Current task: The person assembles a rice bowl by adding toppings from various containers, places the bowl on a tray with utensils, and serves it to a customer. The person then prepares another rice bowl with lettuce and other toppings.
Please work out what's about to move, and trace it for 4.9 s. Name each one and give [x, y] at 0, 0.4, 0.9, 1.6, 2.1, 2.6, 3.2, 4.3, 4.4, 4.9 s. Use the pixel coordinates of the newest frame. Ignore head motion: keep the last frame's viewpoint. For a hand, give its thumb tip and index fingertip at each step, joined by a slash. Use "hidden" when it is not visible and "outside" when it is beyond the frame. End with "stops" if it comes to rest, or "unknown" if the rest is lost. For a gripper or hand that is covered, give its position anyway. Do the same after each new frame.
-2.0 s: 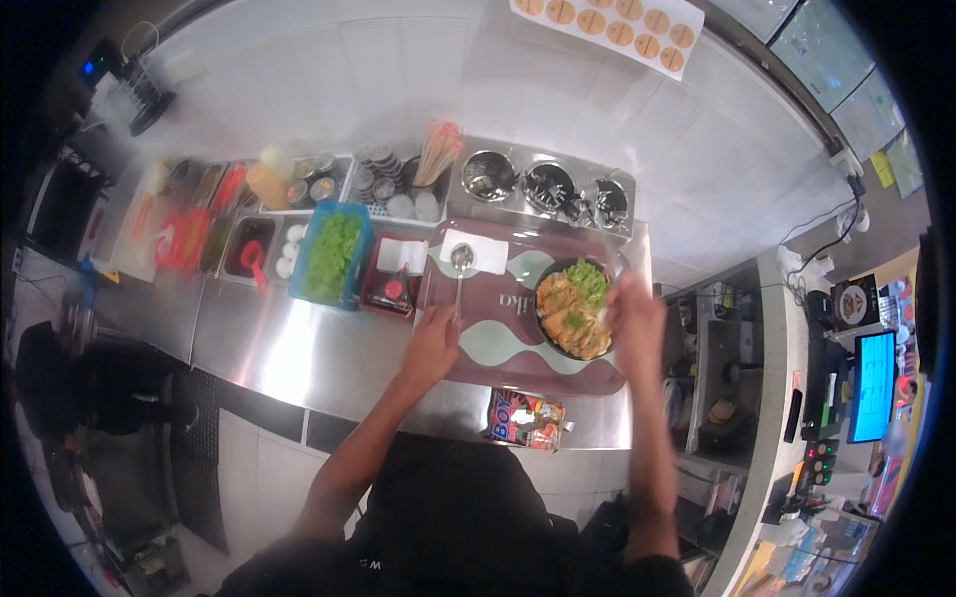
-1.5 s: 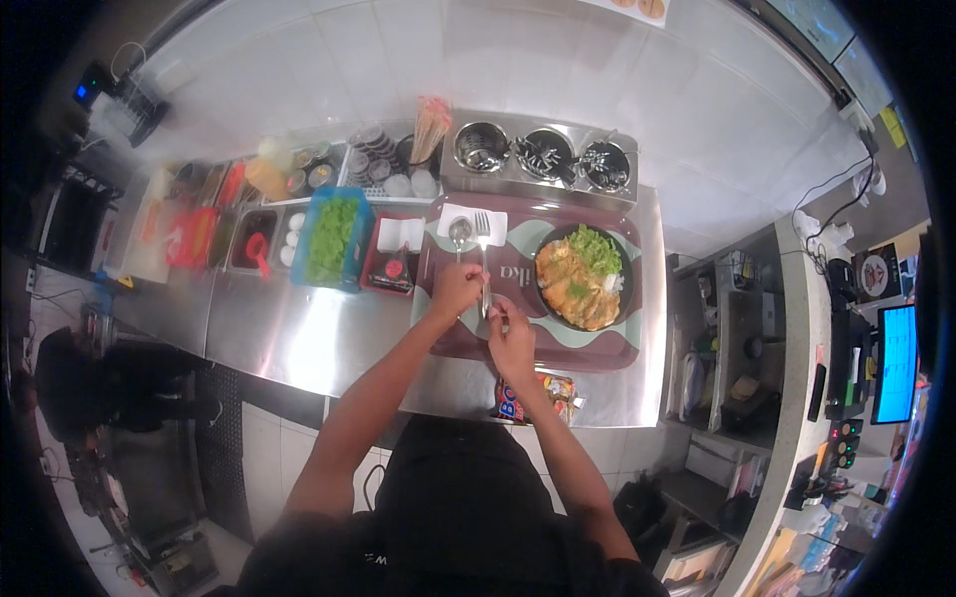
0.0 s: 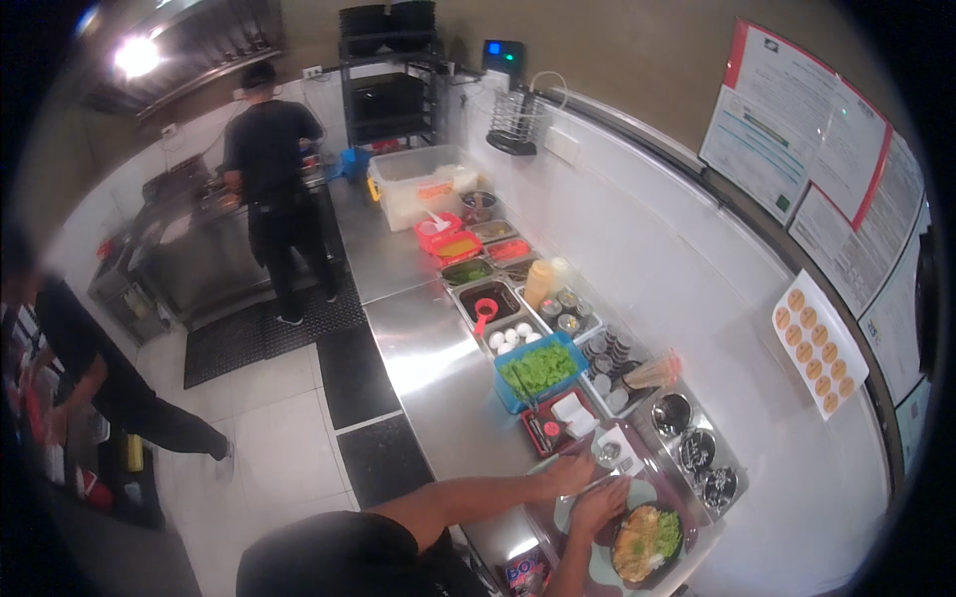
metal spoon: [602, 457] [602, 457] [602, 457] [602, 457] [602, 457] [602, 457] [602, 457] [565, 465] [554, 504] outside
metal fork: [617, 473] [617, 473] [617, 473] [617, 473] [617, 473] [617, 473] [617, 473] [558, 489] [540, 525] outside
black bowl of rice with cutlet and lettuce: [647, 543] [647, 543] [647, 543] [647, 543] [644, 533] [632, 524] [629, 522] [557, 562] [515, 587] outside
maroon and green patterned tray: [627, 522] [627, 522] [627, 522] [627, 522] [627, 522] [627, 522] [614, 511] [544, 565] [495, 594] outside
left hand: [587, 474]/[584, 462] [586, 460]/[583, 450] [594, 464]/[589, 450] [602, 473]/[596, 472] [625, 489]/[626, 497] [623, 482]/[622, 491] [547, 452]/[541, 441] [535, 439]/[547, 439] [524, 464]/[536, 465] outside
right hand: [604, 486]/[625, 476] [602, 481]/[625, 471] [599, 482]/[622, 474] [600, 476]/[623, 471] [628, 584]/[633, 577] [644, 567]/[648, 562] [628, 587]/outside outside outside outside

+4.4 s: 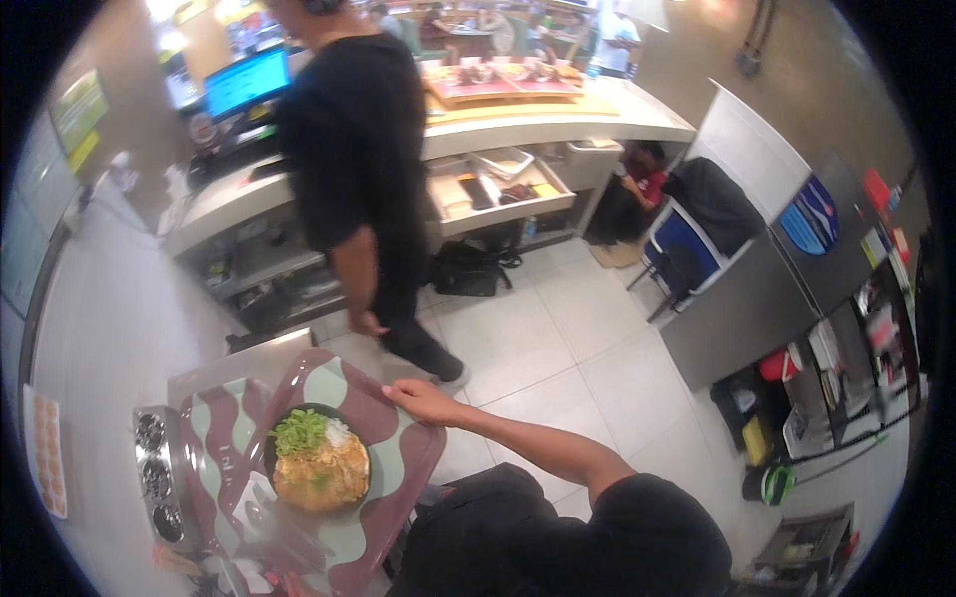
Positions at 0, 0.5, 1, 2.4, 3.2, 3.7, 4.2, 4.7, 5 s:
metal spoon: [263, 531] [489, 390] [638, 232] [611, 110] [609, 113] [591, 107] stops
metal fork: [279, 516] [488, 392] [633, 250] [617, 115] [617, 117] [599, 108] stops
black bowl of rice with cutlet and lettuce: [317, 460] [543, 368] [670, 272] [637, 122] [641, 124] [615, 108] stops
maroon and green patterned tray: [321, 472] [533, 387] [646, 286] [623, 136] [627, 142] [608, 126] stops
left hand: [290, 567]/[283, 559] [426, 437]/[417, 431] [590, 264]/[581, 269] [605, 120]/[599, 121] [605, 119]/[599, 114] [584, 114]/[582, 110] stops
right hand: [383, 390]/[402, 406] [635, 352]/[630, 368] [722, 291]/[718, 306] [669, 139]/[669, 143] [684, 135]/[680, 139] stops

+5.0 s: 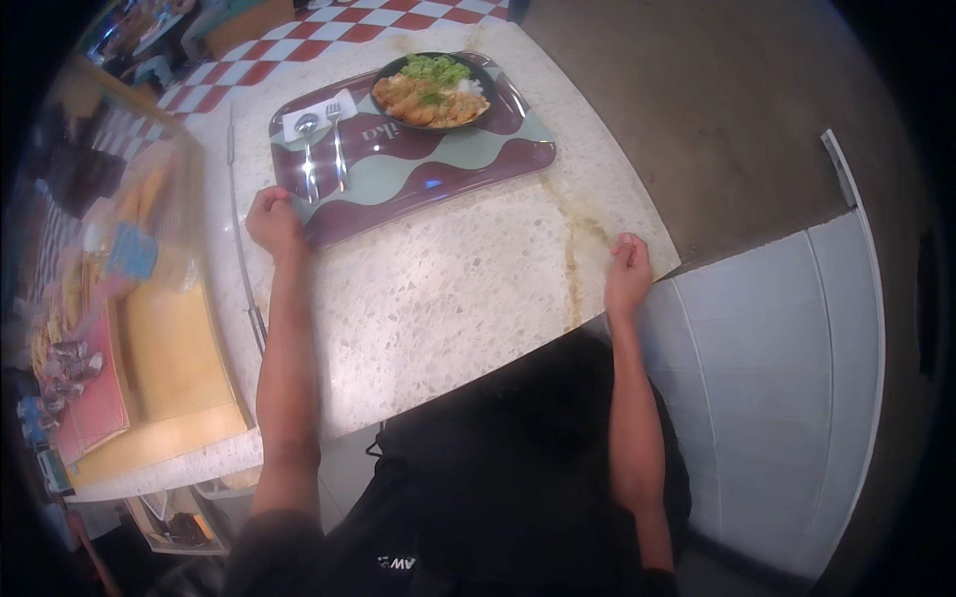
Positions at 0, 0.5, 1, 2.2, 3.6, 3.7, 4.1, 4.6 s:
left hand: [281, 202]/[288, 191] [291, 185]/[297, 174] [292, 170]/[289, 164] [482, 236]/[492, 233] [403, 247]/[413, 244] [387, 206]/[401, 206] [239, 32]/[261, 21] [157, 86]/[179, 75]
right hand: [627, 240]/[622, 238] [632, 245]/[627, 243] [630, 245]/[626, 247] [630, 246]/[625, 245] [526, 275]/[557, 254] [525, 275]/[550, 252] [535, 281]/[555, 258] [537, 280]/[556, 258]

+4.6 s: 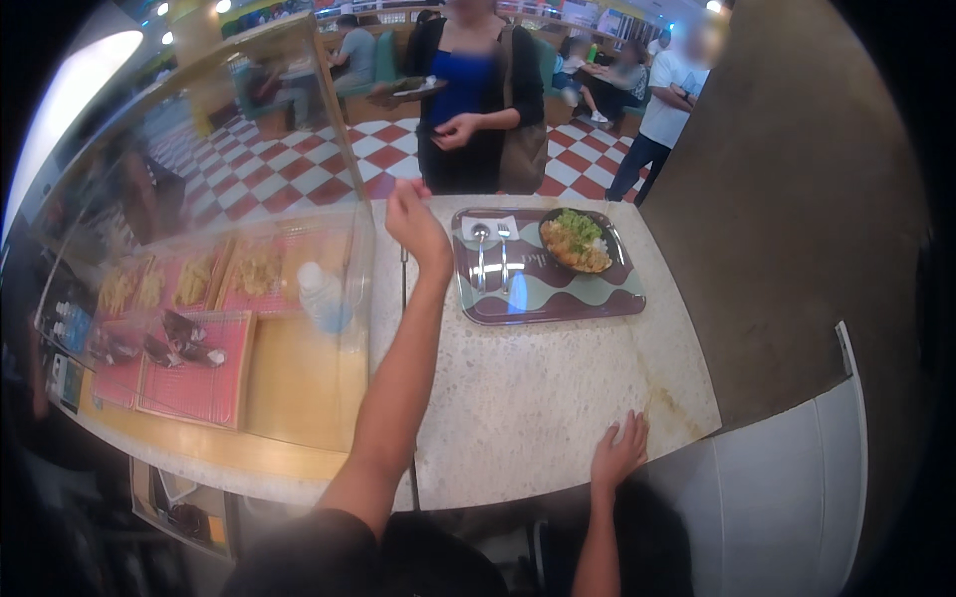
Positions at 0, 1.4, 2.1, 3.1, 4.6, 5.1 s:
black pager with red lights: [444, 136] [439, 204] outside hidden [79, 301] [86, 302]
left hand: [402, 179]/[417, 179] [417, 199]/[427, 201] outside/[244, 592] unknown
right hand: [616, 428]/[633, 414] [618, 428]/[635, 414] [454, 515]/[458, 480] unknown

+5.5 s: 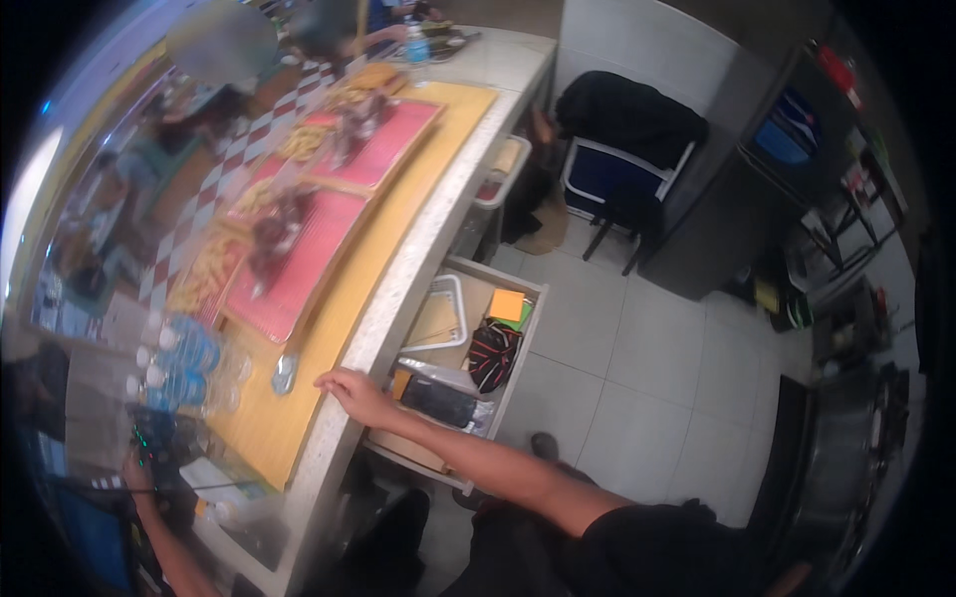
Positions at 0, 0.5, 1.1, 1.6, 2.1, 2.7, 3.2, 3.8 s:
left hand: [143, 454]/[132, 436] [205, 561]/[196, 557] [513, 94]/[512, 81] [513, 116]/[504, 93] [499, 108]/[491, 81] [745, 315]/[750, 318] [746, 408]/[740, 403] [801, 484]/[799, 483]
right hand: [328, 386]/[318, 382] [608, 227]/[599, 230] [586, 78]/[579, 81] [519, 75]/[515, 77] [516, 69]/[514, 70] [771, 302]/[767, 303] [598, 511]/[591, 514] [709, 496]/[704, 507]

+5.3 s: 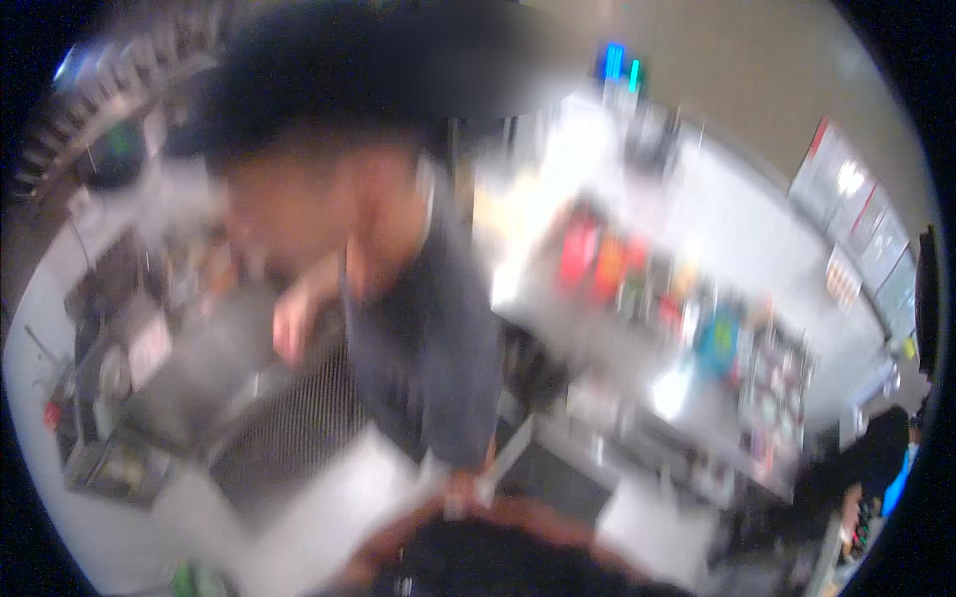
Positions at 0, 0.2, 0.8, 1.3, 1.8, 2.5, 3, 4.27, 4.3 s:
black microwave door: [434, 112] [434, 112] [434, 112] [434, 112] [392, 91] [351, 118] [351, 118] [414, 104] [417, 103]
black bowl of plain white rice: hidden hidden hidden hidden [413, 108] [433, 133] [412, 156] [492, 181] [496, 182]
left hand: [444, 472]/[446, 473] [447, 449]/[448, 451] [428, 272]/[434, 267] [439, 163]/[435, 154] [416, 118]/[404, 113] [422, 126]/[427, 133] [398, 165]/[398, 170] [419, 105]/[422, 98] [420, 104]/[422, 97]
right hand: [489, 498]/[484, 494] [450, 469]/[445, 468] [503, 424]/[500, 425] [492, 435]/[488, 438] [448, 327]/[449, 329] [436, 294]/[437, 298] [439, 201]/[440, 205] [530, 186]/[519, 194] [534, 187]/[523, 195]

